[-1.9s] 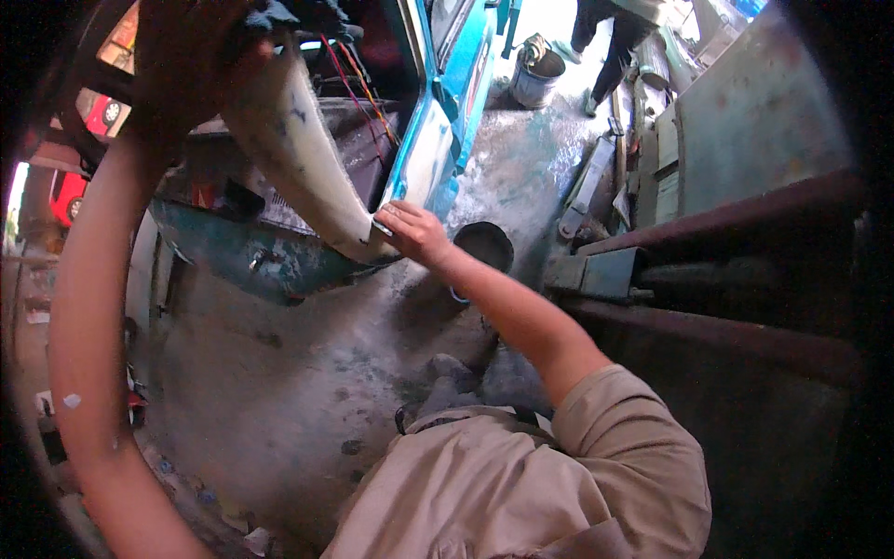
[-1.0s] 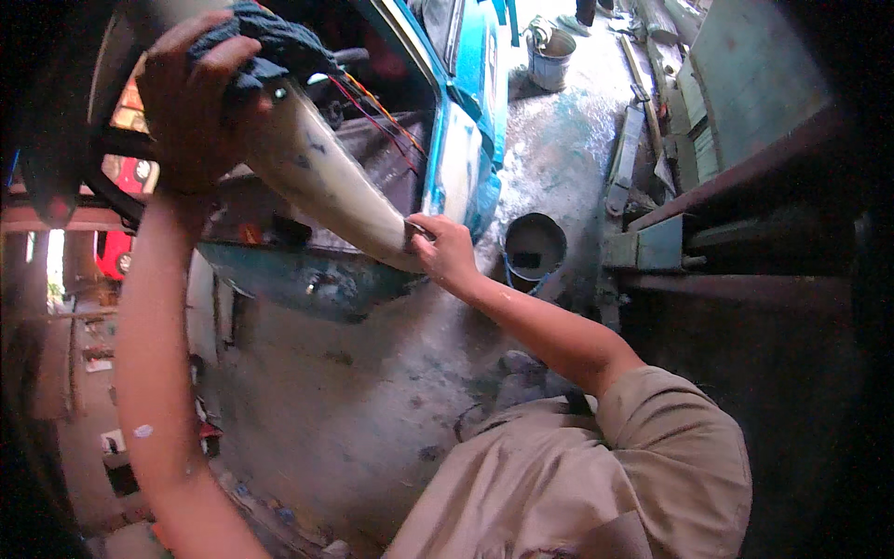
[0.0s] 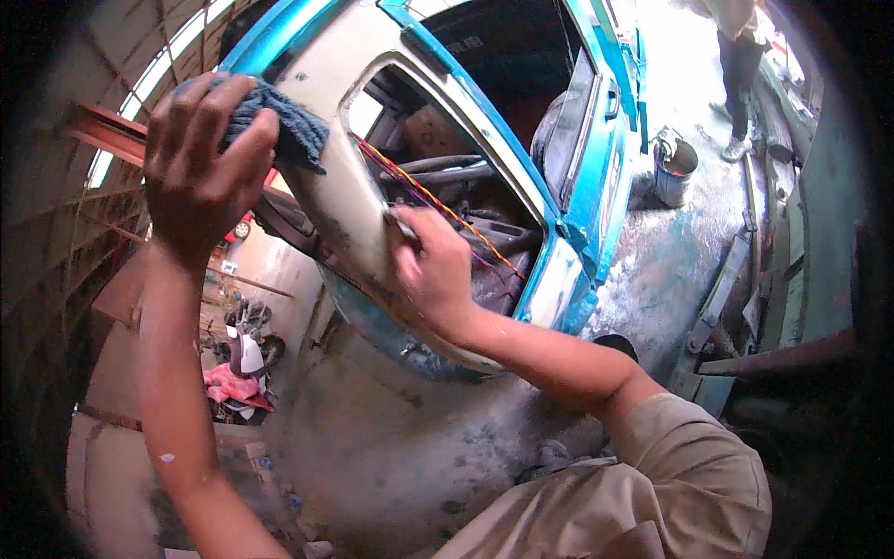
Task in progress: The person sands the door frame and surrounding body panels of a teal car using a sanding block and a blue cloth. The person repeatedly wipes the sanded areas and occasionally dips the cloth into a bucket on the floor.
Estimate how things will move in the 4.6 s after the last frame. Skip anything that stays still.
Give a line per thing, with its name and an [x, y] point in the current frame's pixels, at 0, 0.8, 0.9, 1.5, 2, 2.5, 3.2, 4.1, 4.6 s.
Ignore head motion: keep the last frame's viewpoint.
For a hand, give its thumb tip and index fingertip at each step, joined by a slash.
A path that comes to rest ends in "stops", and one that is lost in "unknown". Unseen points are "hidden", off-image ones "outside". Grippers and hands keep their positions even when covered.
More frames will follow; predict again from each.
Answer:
blue cloth: [272, 119] [289, 115] [286, 108] [292, 127] [290, 121] [269, 115] [275, 109] [262, 109] [261, 116]
folded sandpaper sanding block: [402, 228] [389, 194] [393, 196] [376, 127] [407, 233] [396, 234] [380, 218] [404, 266] [407, 269]
left hand: [259, 131]/[271, 117] [285, 143]/[287, 126] [282, 138]/[287, 121] [282, 138]/[291, 116] [262, 152]/[273, 125] [264, 137]/[278, 119] [271, 129]/[286, 110] [261, 126]/[276, 112] [261, 136]/[279, 115]
right hand: [405, 245]/[402, 215] [393, 202]/[380, 172] [393, 209]/[381, 175] [380, 148]/[371, 132] [402, 211]/[393, 192] [396, 246]/[387, 205] [389, 241]/[385, 194] [411, 277]/[400, 230] [410, 279]/[398, 234]

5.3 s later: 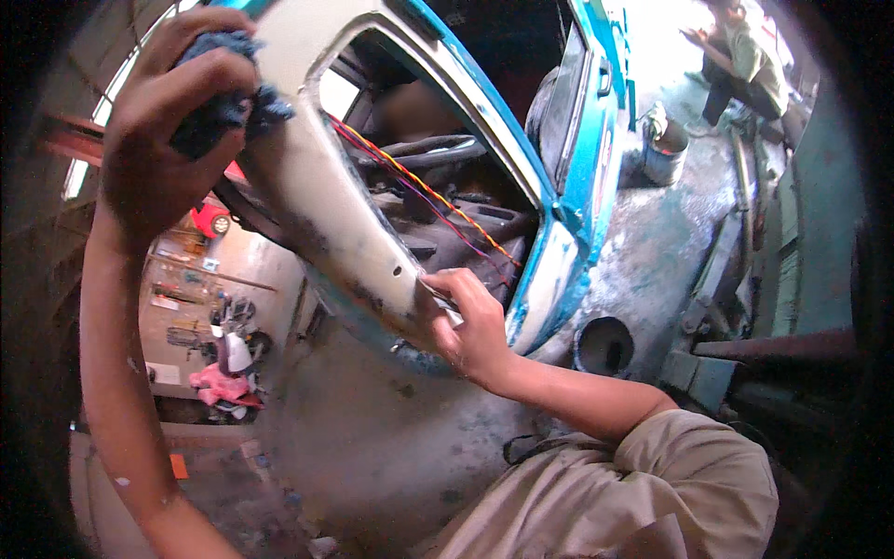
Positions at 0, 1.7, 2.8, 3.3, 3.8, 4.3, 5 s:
blue cloth: [226, 101] [354, 179] [377, 161] [354, 188] [321, 195] [303, 206] [296, 205]
folded sandpaper sanding block: [440, 296] [434, 183] [449, 190] [443, 181] [428, 264] [427, 289] [373, 257]
left hand: [216, 107]/[232, 83] [370, 184]/[346, 172] [392, 170]/[362, 155] [365, 183]/[340, 166] [356, 193]/[332, 169] [322, 204]/[312, 189] [304, 208]/[297, 196]
right hand: [439, 311]/[428, 280] [415, 214]/[407, 205] [433, 217]/[434, 221] [411, 198]/[421, 197] [423, 256]/[418, 232] [426, 298]/[415, 261] [393, 274]/[383, 226]

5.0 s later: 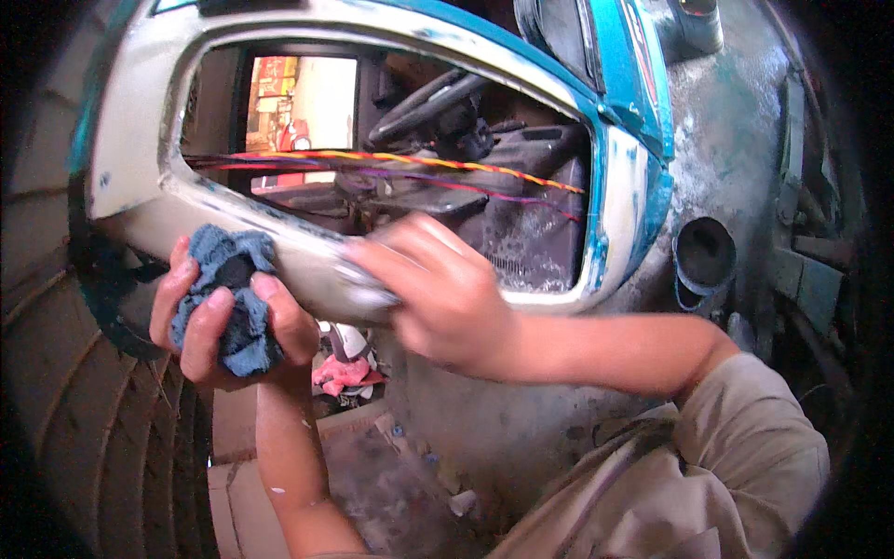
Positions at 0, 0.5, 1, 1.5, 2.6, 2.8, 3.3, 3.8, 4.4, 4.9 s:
blue cloth: [230, 293] [231, 298] [228, 292] [277, 251] [297, 272] [298, 259] [295, 270] [309, 251] [263, 301] [314, 320]
folded sandpaper sanding block: [363, 284] [459, 306] [510, 307] [516, 294] [486, 255] [531, 265] [451, 255] [513, 304] [551, 331] [619, 286]
left hand: [251, 280]/[213, 299] [250, 277]/[212, 297] [248, 268]/[206, 288] [285, 202]/[238, 218] [275, 247]/[265, 272] [284, 232]/[269, 269] [298, 244]/[263, 288] [316, 227]/[265, 253] [289, 260]/[262, 267] [556, 316]/[555, 307]
right hand: [401, 287]/[357, 247] [466, 312]/[427, 279] [520, 315]/[486, 286] [511, 290]/[492, 272] [477, 261]/[460, 232] [516, 264]/[501, 241] [443, 269]/[419, 246] [506, 317]/[487, 291] [555, 338]/[546, 328] [615, 291]/[610, 280]

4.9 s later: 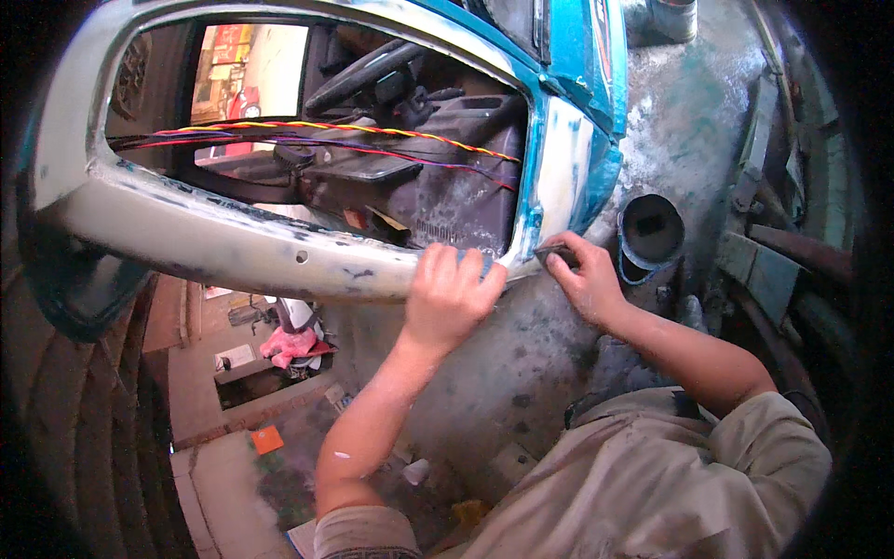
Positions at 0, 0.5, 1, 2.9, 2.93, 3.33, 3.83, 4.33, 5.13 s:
blue cloth: [228, 284] [274, 299] [279, 290] [206, 307] [206, 310] [293, 287] [293, 293] [295, 283] [277, 276]
folded sandpaper sanding block: [555, 254] [442, 272] [381, 243] [452, 284] [469, 282] [434, 268] [467, 274] [487, 263] [476, 265]
left hand: [484, 281]/[482, 272] [277, 279]/[276, 285] [300, 258]/[277, 290] [235, 258]/[205, 280] [235, 260]/[207, 282] [298, 272]/[289, 284] [310, 257]/[307, 281] [297, 253]/[287, 274] [272, 256]/[256, 276]
right hand: [550, 259]/[545, 248] [447, 283]/[434, 258] [373, 245]/[361, 224] [457, 289]/[441, 260] [474, 288]/[460, 261] [450, 277]/[429, 249] [468, 267]/[458, 251] [493, 267]/[479, 251] [485, 279]/[473, 255]

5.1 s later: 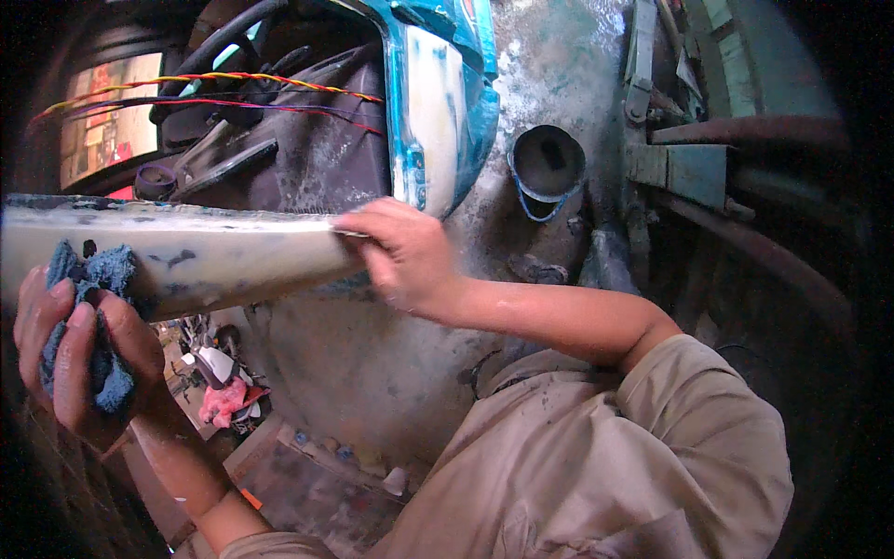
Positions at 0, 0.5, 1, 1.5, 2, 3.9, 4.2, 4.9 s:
blue cloth: [92, 314] [87, 333] [82, 339] [82, 354] [69, 354] hidden [126, 305] [478, 161]
folded sandpaper sanding block: [352, 233] [308, 240] [323, 248] [390, 235] [404, 180] [410, 132] [446, 128] [557, 176]
left hand: [86, 289]/[63, 319] [85, 298]/[66, 325] [73, 321]/[67, 331] [78, 341]/[65, 344] [80, 358]/[61, 351] unknown
right hand: [370, 248]/[345, 221] [342, 245]/[314, 226] [346, 254]/[311, 226] [406, 239]/[384, 221] [421, 216]/[401, 200] [422, 167]/[406, 163] [453, 148]/[428, 137] [558, 177]/[557, 172]

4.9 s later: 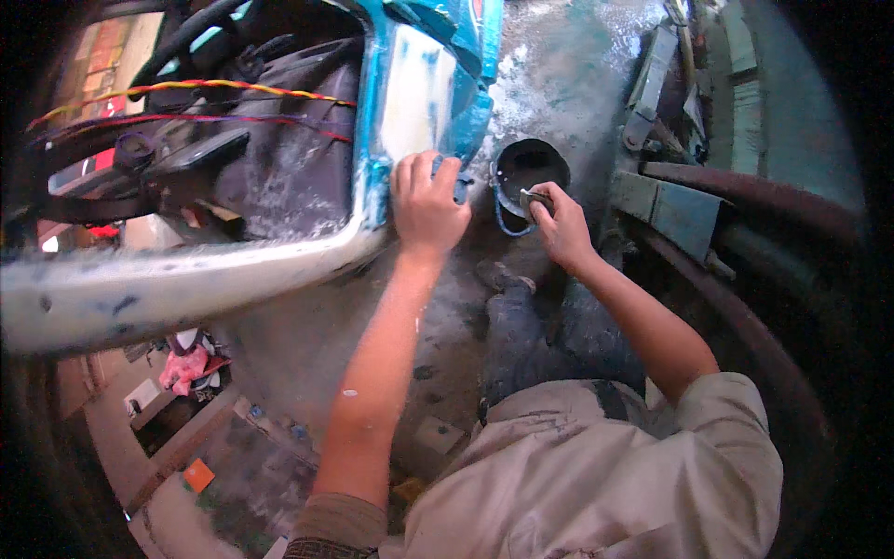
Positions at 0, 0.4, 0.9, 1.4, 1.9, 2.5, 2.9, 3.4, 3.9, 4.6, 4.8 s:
blue cloth: [450, 179] [528, 188] [537, 193] [544, 198] [450, 225] [203, 310] [228, 288] [241, 294] [239, 282] [242, 275] [243, 272]
folded sandpaper sanding block: [534, 201] [583, 178] [579, 153] [594, 171] [526, 207] [379, 213] [381, 187] [395, 168] [391, 168] [383, 187] [387, 152]
left hand: [457, 188]/[453, 166] [536, 191]/[526, 183] [522, 199]/[513, 188] [551, 205]/[542, 199] [456, 262]/[446, 235] [209, 340]/[208, 352] [230, 315]/[238, 336] [239, 315]/[240, 336] [236, 301]/[236, 315] [236, 294]/[241, 307] [239, 292]/[242, 307]
right hand: [533, 203]/[534, 197] [573, 166]/[577, 169] [572, 150]/[573, 142] [587, 162]/[588, 159] [515, 197]/[517, 196] [364, 205]/[383, 197] [362, 185]/[381, 184] [374, 179]/[389, 170] [364, 177]/[385, 165] [364, 184]/[383, 171] [368, 154]/[389, 145]

